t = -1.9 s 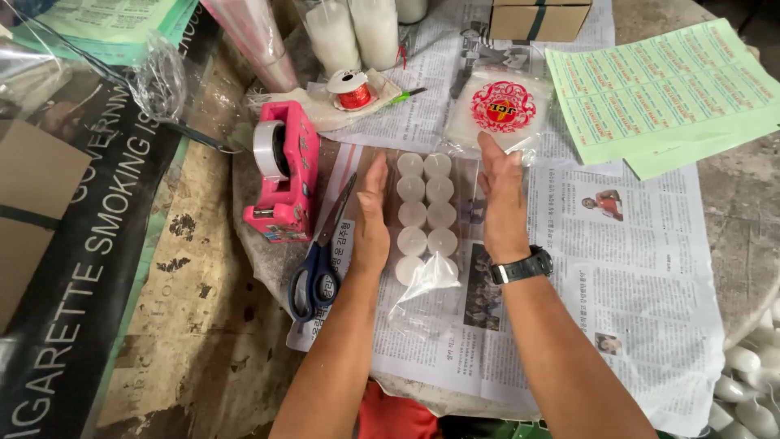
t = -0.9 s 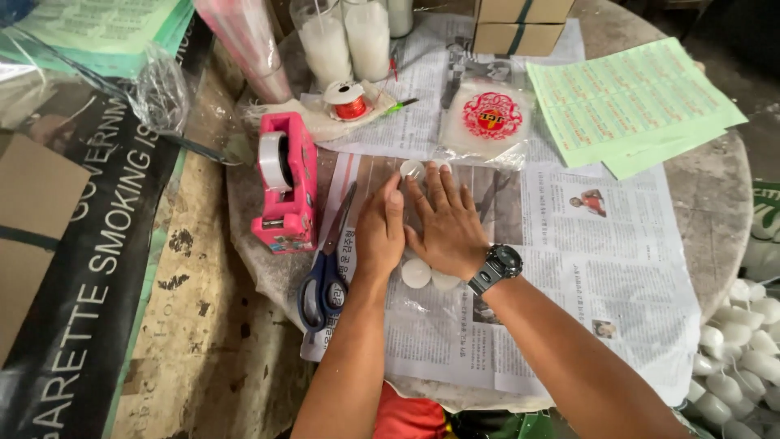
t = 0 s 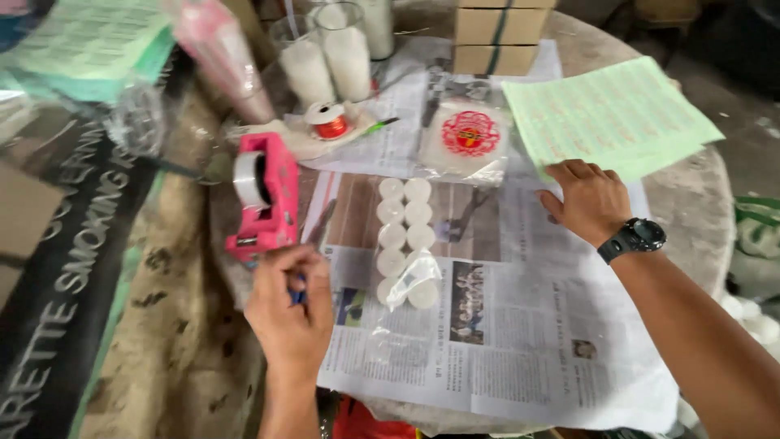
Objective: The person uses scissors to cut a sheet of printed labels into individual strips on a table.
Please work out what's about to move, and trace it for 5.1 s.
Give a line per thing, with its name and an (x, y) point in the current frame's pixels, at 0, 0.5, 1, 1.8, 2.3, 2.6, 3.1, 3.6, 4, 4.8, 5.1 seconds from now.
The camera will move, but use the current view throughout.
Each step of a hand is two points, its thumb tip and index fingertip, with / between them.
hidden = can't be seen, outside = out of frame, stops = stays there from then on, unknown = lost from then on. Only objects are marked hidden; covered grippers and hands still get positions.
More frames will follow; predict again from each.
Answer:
blue-handled scissors: (296, 283) (304, 274) (300, 286) outside outside outside outside outside outside outside outside
green printed label sheet: (609, 118) (613, 124) outside (633, 424) (621, 416) (619, 417) (614, 425) (603, 414) (600, 415) (588, 410) (588, 413)
left hand: (316, 268)/(308, 255) (313, 327)/(290, 301) (299, 327)/(280, 282) outside outside outside outside outside outside outside outside
right hand: (545, 192)/(550, 168) (601, 134)/(588, 140) outside outside/(551, 436) outside outside/(602, 395) outside outside outside outside outside

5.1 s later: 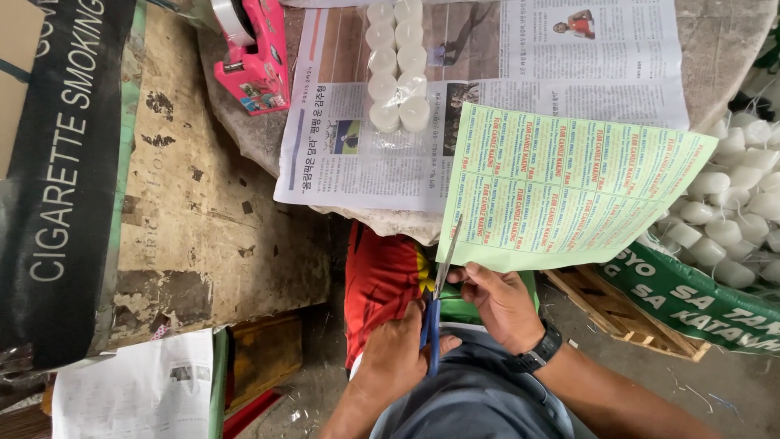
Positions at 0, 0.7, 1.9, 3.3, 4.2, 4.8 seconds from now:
green printed label sheet: (567, 188) (569, 184) (557, 191) (554, 199) (550, 205) (545, 211)
left hand: (457, 341)/(419, 318) (457, 341)/(418, 327) (456, 332)/(420, 314) (459, 322)/(419, 309) (457, 309)/(422, 290) (455, 298)/(420, 281)
right hand: (468, 266)/(469, 283) (468, 266)/(470, 281) (462, 273)/(472, 302) (458, 282)/(453, 286) (455, 288)/(446, 289) (456, 290)/(447, 302)

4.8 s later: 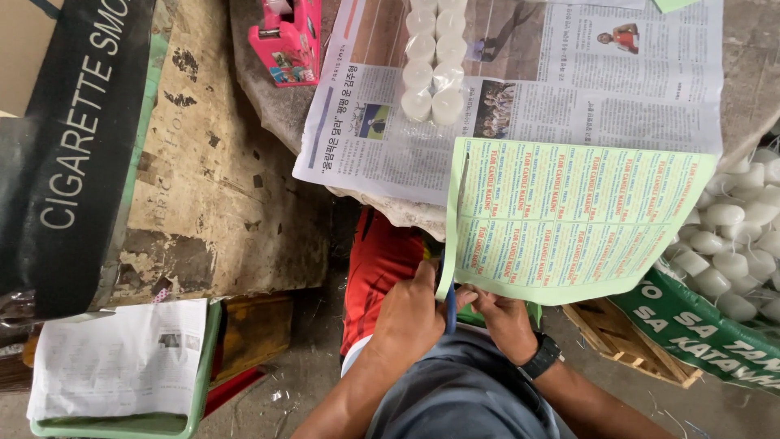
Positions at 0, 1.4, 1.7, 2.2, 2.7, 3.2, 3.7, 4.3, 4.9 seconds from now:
blue-handled scissors: (451, 299) (362, 290) (303, 327) (342, 311) (366, 301) (417, 321) (420, 322) (444, 316) (453, 302)
green printed label sheet: (573, 219) (579, 222) (595, 205) (697, 142) (646, 143) (612, 161) (593, 166) (592, 168) (581, 170)
thin green paper strip: hidden (324, 260) (311, 285) hidden hidden hidden hidden hidden hidden
left hand: (473, 296)/(437, 274) (382, 338)/(358, 278) (309, 355)/(287, 317) unknown
right hand: (471, 289)/(460, 299) (470, 296)/(473, 320) (481, 260)/(462, 267) (459, 164)/(430, 168) (735, 219)/(776, 195) (625, 265)/(608, 239) (612, 260)/(590, 242) (521, 263)/(504, 271) (506, 257)/(488, 268)

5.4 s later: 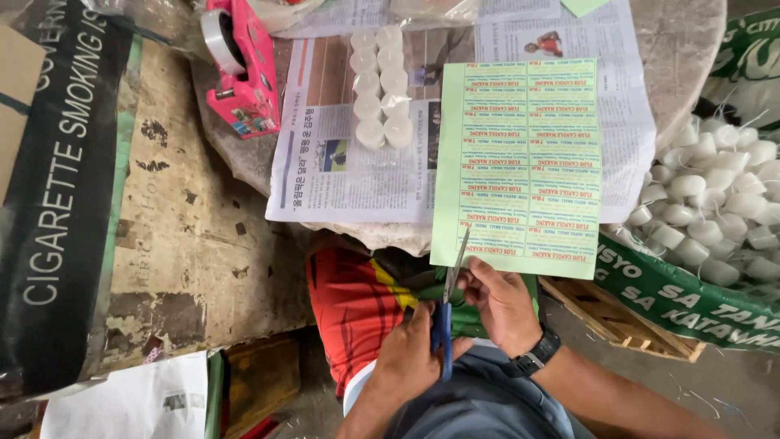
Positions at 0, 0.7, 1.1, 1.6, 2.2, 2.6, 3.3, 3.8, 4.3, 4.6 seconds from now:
green printed label sheet: (518, 165) (516, 164) (517, 163) (517, 163) (506, 175) (504, 177) (501, 184) (503, 193) (509, 207) (510, 208)
left hand: (469, 341)/(436, 307) (471, 336)/(438, 303) (466, 337)/(435, 305) (468, 337)/(432, 315) (470, 332)/(433, 312) (470, 332)/(433, 318) (473, 326)/(436, 309) (477, 321)/(437, 303) (472, 312)/(449, 297) (461, 314)/(433, 294)
right hand: (472, 262)/(469, 282) (468, 263)/(469, 283) (465, 262)/(465, 281) (467, 262)/(467, 277) (463, 273)/(456, 296) (461, 276)/(457, 296) (460, 284)/(458, 309) (461, 288)/(459, 314) (460, 303)/(465, 329) (460, 311)/(477, 329)

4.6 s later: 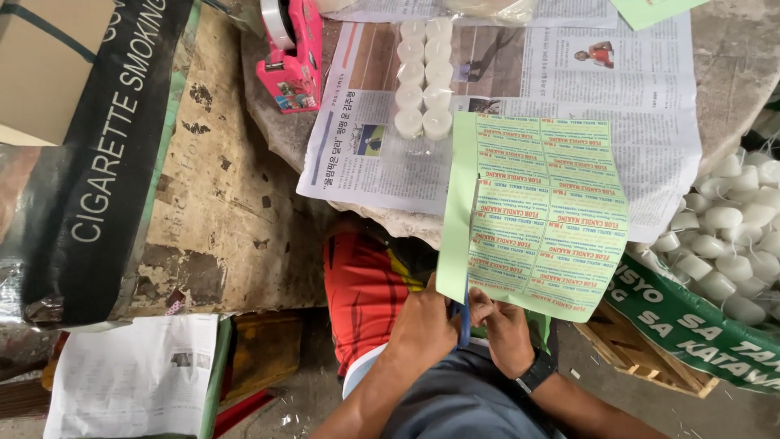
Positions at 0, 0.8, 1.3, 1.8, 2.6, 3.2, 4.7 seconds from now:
blue-handled scissors: (464, 311) (463, 314) (457, 321) (420, 298) (444, 279) (441, 278) (443, 264)
green printed label sheet: (539, 212) (527, 211) (521, 213) (498, 228) (523, 226) (523, 230) (512, 234)
left hand: (477, 309)/(450, 287) (462, 302)/(449, 275) (477, 300)/(452, 275) (438, 331)/(428, 325) (462, 314)/(439, 307) (459, 311)/(433, 294) (460, 297)/(422, 271)
right hand: (472, 308)/(488, 328) (474, 297)/(480, 324) (473, 304)/(469, 323) (490, 259)/(470, 234) (518, 140)/(516, 152) (518, 147)/(520, 152) (500, 159)/(504, 160)

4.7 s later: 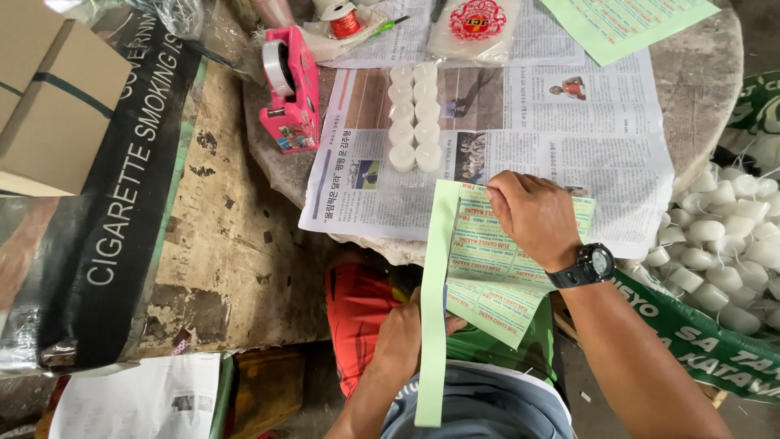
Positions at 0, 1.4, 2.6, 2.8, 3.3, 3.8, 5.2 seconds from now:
blue-handled scissors: (446, 290) (374, 292) (253, 388) (259, 366) (390, 335) (402, 309) (414, 293)
green printed label sheet: (509, 259) (501, 252) (594, 220) (567, 261) (531, 237) (525, 235) (543, 246)
wide green paper strip: hidden (360, 327) (308, 334) hidden hidden hidden hidden
left hand: (464, 323)/(425, 299) (364, 347)/(342, 305) (260, 423)/(240, 397) (281, 418)/(258, 365) (398, 386)/(374, 332) (416, 355)/(386, 307) (420, 337)/(406, 306)
right hand: (493, 189)/(496, 189) (537, 166)/(535, 173) (506, 209)/(505, 188) (505, 204)/(511, 186) (548, 180)/(552, 177) (538, 169)/(541, 168) (509, 165)/(506, 166)

